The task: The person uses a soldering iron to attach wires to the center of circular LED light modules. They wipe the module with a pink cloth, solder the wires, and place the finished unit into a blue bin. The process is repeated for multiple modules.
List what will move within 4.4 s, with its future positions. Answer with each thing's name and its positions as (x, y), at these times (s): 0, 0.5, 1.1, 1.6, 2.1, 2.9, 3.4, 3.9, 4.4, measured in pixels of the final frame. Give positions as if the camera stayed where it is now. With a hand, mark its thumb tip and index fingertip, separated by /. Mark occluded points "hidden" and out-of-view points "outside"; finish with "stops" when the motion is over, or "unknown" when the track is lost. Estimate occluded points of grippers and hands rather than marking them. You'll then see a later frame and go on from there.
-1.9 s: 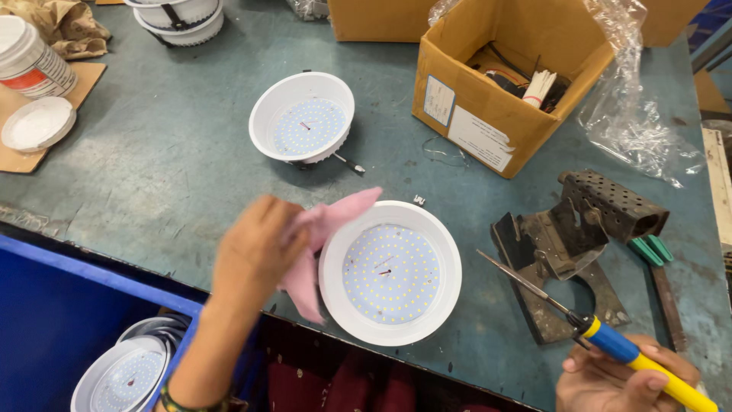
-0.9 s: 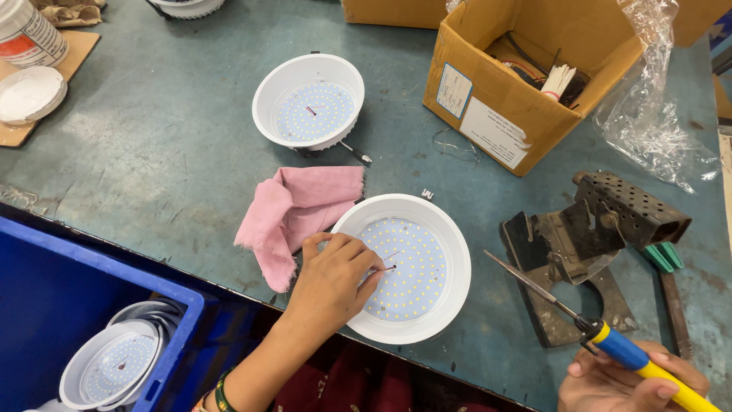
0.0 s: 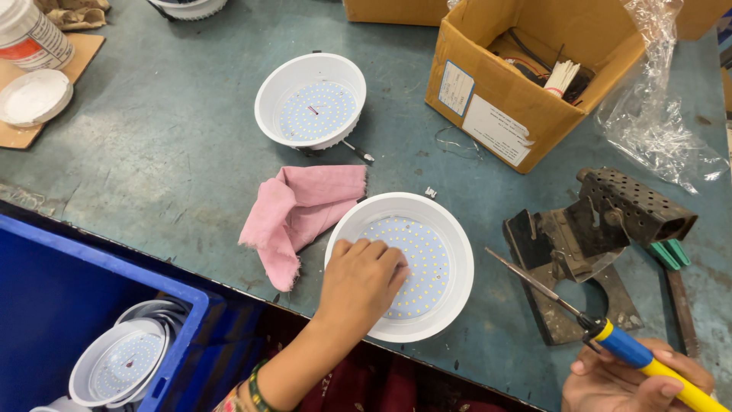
yellow and blue soldering iron: (618, 341) (624, 345) (621, 349) (619, 351) (616, 349) (617, 350) (620, 355) (618, 351) (630, 359)
round white LED module: (399, 267) (401, 267) (431, 300) stops
left hand: (408, 269)/(400, 267) (431, 354)/(435, 326) (412, 298)/(402, 285) (418, 294)/(414, 286) (412, 300)/(403, 292) (413, 297)/(410, 293) (430, 304)/(428, 297) (421, 293)/(419, 288) (421, 297)/(424, 292)
right hand: (667, 377)/(651, 362) (686, 394)/(658, 366) (680, 386)/(660, 365) (683, 391)/(660, 367) (678, 390)/(658, 366) (679, 391)/(657, 365) (683, 396)/(657, 372) (678, 385)/(655, 368) (701, 388)/(664, 370)

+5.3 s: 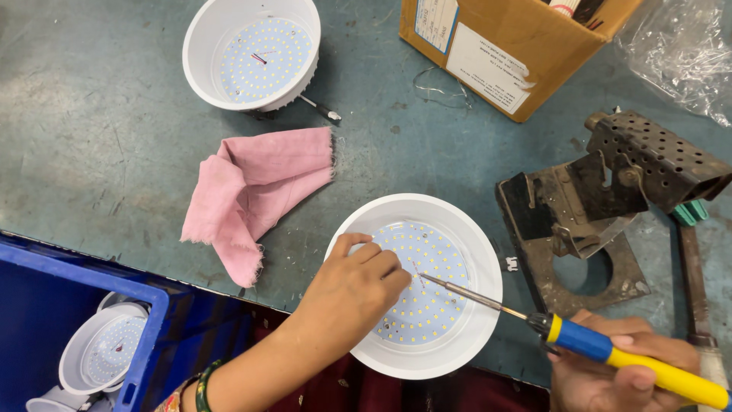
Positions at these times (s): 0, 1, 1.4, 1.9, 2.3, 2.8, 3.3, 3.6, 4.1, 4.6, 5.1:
yellow and blue soldering iron: (575, 338) (559, 346) (543, 341) (534, 342) (534, 342) (533, 344) (531, 345) (532, 345) (531, 345) (530, 348) (524, 358)
left hand: (394, 290)/(400, 282) (397, 283)/(388, 277) (398, 280)/(390, 273) (394, 281)/(387, 275) (395, 281)/(387, 273) (387, 283)/(384, 276) (381, 291)/(384, 279) (378, 291)/(383, 282) stops
right hand: (645, 364)/(632, 332) (617, 366)/(612, 344) (598, 375)/(597, 345) (583, 370)/(588, 344) (582, 371)/(588, 346) (584, 375)/(587, 349) (581, 372)/(585, 349) (582, 375)/(586, 349) (583, 377)/(585, 350) (581, 377)/(583, 353) (554, 368)/(566, 359)

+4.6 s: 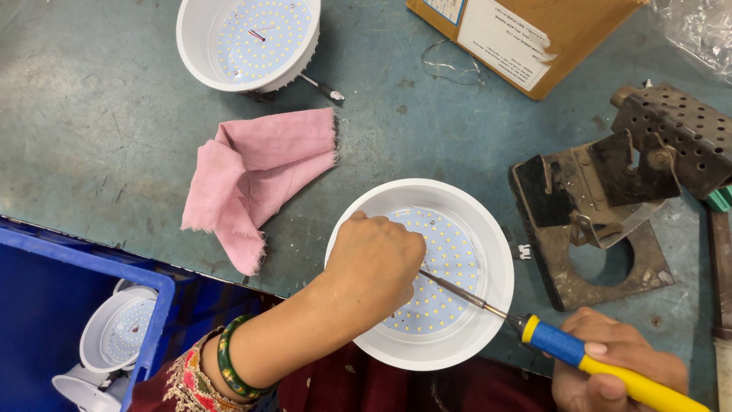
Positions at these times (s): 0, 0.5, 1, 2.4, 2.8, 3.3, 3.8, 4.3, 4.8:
yellow and blue soldering iron: (551, 340) (543, 349) (586, 331) (561, 334) (562, 336) (579, 342) (598, 336) (681, 328) outside
round white LED module: (420, 274) (419, 274) (424, 274) (420, 273) (423, 273) (422, 273) (425, 276) (397, 277) (437, 270)
left hand: (390, 272)/(395, 270) (391, 275)/(396, 271) (408, 274)/(404, 267) (406, 277)/(408, 269) (406, 278)/(408, 269) (405, 276)/(410, 267) (410, 282)/(407, 271) (411, 378)/(395, 366) (366, 373)/(393, 311)
right hand: (608, 375)/(611, 347) (576, 361)/(590, 353) (651, 361)/(650, 339) (629, 373)/(631, 339) (633, 385)/(628, 347) (659, 364)/(652, 346) (683, 385)/(669, 358) (708, 361)/outside outside

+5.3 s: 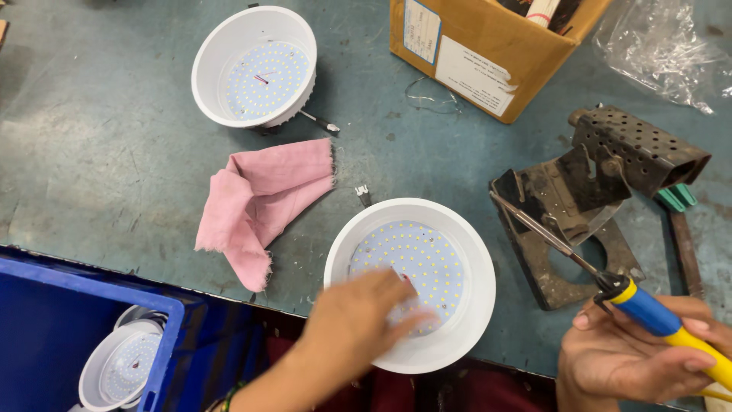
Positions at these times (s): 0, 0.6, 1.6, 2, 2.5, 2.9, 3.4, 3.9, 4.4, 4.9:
yellow and blue soldering iron: (642, 307) (633, 307) (602, 321) (568, 334) (534, 339) (523, 334) (521, 333) stops
left hand: (433, 327)/(410, 305) (395, 270)/(387, 266) (392, 284)/(391, 279) (399, 274)/(396, 273) (394, 277)/(388, 275) (392, 274)/(387, 272) (389, 272)/(387, 270) stops
right hand: (700, 356)/(674, 316) (684, 345)/(688, 314) (652, 337)/(668, 335) (635, 356)/(629, 331) (592, 370)/(591, 343) (570, 362)/(575, 337) (569, 361)/(575, 334) (565, 357)/(571, 331) (572, 365)/(577, 337) (563, 352)/(570, 330)

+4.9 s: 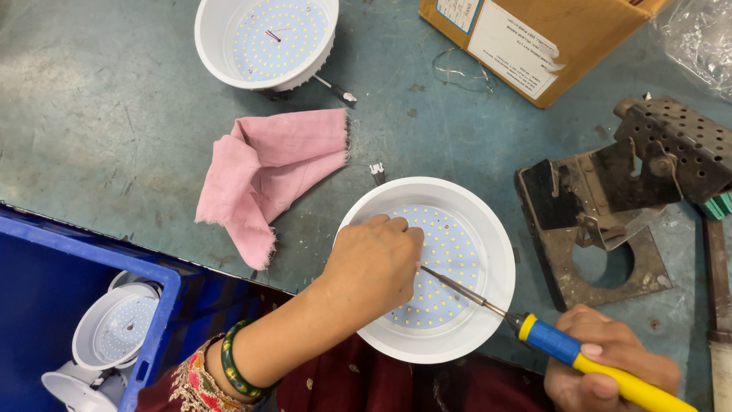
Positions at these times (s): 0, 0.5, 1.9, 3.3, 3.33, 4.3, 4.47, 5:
pink cloth: (260, 174) (260, 174) (260, 174) (260, 174) (260, 174) (260, 174) (260, 174) (278, 166)
yellow and blue soldering iron: (548, 339) (548, 341) (613, 339) hidden hidden (634, 274) (643, 281) (616, 302)
round white LED module: (426, 270) (425, 270) (416, 294) outside outside outside stops
left hand: (412, 256)/(405, 254) (411, 256)/(403, 254) (368, 377)/(394, 337) outside outside outside (57, 391)/(57, 392) (289, 212)/(255, 186)
right hand: (600, 369)/(607, 343) (600, 377)/(607, 348) (696, 378)/(668, 343) (352, 232)/(355, 222) (369, 235)/(371, 223) (673, 339)/(643, 308) (695, 345)/(667, 305) (687, 367)/(672, 318)

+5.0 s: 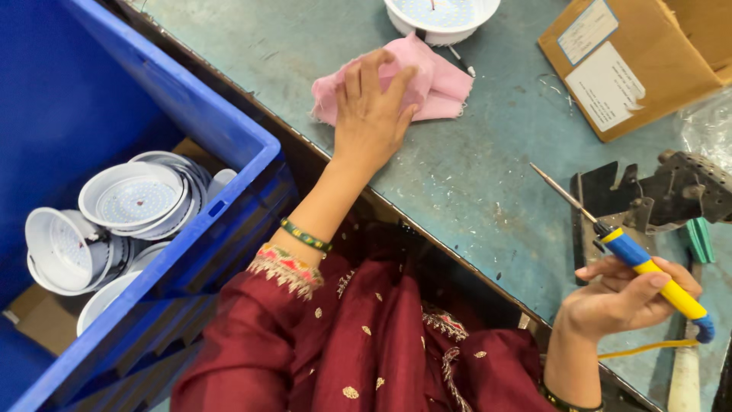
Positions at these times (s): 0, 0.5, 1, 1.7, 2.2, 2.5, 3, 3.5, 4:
pink cloth: (398, 85) (410, 98) (374, 84) (364, 53) (364, 53) (412, 45) (549, 146) (548, 143) (537, 143)
yellow and blue soldering iron: (623, 246) (618, 249) (619, 259) (677, 264) (694, 271) (682, 265) (685, 272) (664, 272) (654, 253)
round white LED module: (441, 14) (441, 14) (441, 14) (461, 31) (511, 156) stops
left hand: (413, 110)/(412, 73) (407, 108)/(416, 99) (375, 94)/(378, 80) (473, 89)/(483, 71) (470, 139)/(475, 103) (389, 57)/(389, 44) (512, 161)/(515, 141) (506, 153)/(509, 137) (505, 150)/(501, 147)
right hand: (667, 281)/(655, 266) (655, 283)/(650, 267) (649, 292)/(652, 276) (693, 307)/(698, 291) (712, 315)/(715, 303) (705, 310)/(704, 295) (708, 320)/(703, 304) (690, 304)/(688, 292) (684, 297)/(679, 280)

